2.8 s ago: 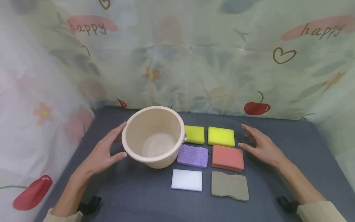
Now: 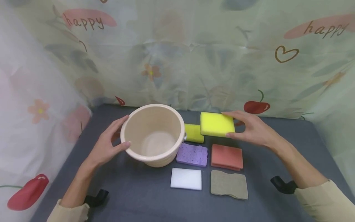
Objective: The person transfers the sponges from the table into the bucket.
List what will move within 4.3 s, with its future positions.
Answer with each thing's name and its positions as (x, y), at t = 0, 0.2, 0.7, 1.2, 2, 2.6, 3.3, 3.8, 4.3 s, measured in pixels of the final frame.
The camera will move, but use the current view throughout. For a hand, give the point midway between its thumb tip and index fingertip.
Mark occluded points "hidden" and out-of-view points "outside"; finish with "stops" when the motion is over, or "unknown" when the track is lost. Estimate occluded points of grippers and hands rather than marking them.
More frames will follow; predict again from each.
bright yellow sponge: (217, 124) (215, 123) (205, 120) (189, 120) (164, 120) (156, 121) (151, 125) (151, 125) (160, 140)
right hand: (222, 125) (220, 123) (211, 121) (195, 121) (171, 121) (164, 121) (159, 125) stops

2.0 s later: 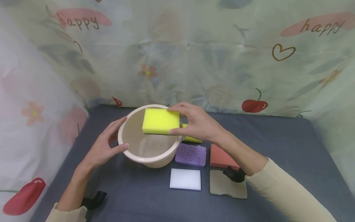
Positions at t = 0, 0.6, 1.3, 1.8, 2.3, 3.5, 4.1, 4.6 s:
bright yellow sponge: (161, 121) (154, 122) (149, 126) (149, 125) (158, 141) stops
right hand: (169, 121) (162, 121) (156, 125) (157, 125) (155, 125) (180, 126) (197, 128) (210, 134)

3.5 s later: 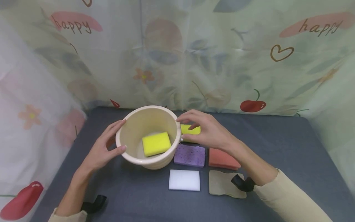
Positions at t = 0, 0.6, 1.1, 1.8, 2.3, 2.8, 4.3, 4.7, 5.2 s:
coral red sponge: (223, 159) (223, 159) (223, 159) (223, 159) (224, 156) (224, 158) (222, 163) (219, 170) (209, 184)
right hand: (179, 130) (195, 131) (209, 136) (224, 145) (222, 153) (220, 153) (216, 150) (213, 149) (205, 145)

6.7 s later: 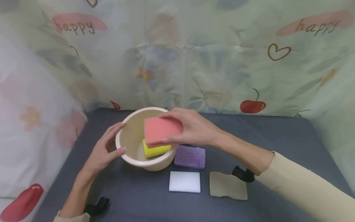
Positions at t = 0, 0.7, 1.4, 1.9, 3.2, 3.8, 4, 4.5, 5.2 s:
coral red sponge: (163, 131) (147, 133) (145, 139) (150, 150) (155, 148) stops
right hand: (162, 129) (147, 131) (145, 138) (146, 142) (167, 134) (186, 141) (190, 146) (201, 152) (216, 161)

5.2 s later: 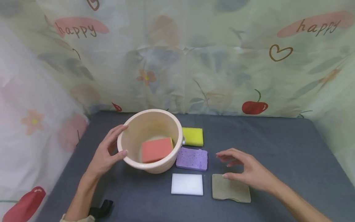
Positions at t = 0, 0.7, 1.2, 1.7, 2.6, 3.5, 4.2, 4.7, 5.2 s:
gray and yellow scouring sponge: (231, 188) (231, 188) (230, 188) (230, 188) (227, 167) (211, 146) (193, 135) (178, 133) (166, 127)
right hand: (218, 163) (225, 175) (223, 181) (222, 183) (222, 166) (206, 144) (191, 135) (178, 132) (165, 126)

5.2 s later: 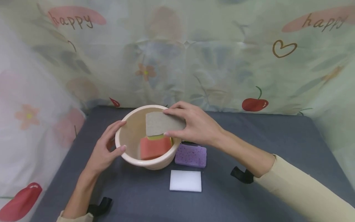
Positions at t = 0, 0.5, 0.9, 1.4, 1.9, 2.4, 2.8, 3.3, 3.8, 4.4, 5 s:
gray and yellow scouring sponge: (165, 124) (152, 124) (148, 124) (146, 124) (146, 124) (151, 133) stops
right hand: (164, 123) (152, 122) (149, 122) (147, 122) (147, 122) (149, 122) (158, 119) (177, 120) (188, 121) (195, 123) (195, 128)

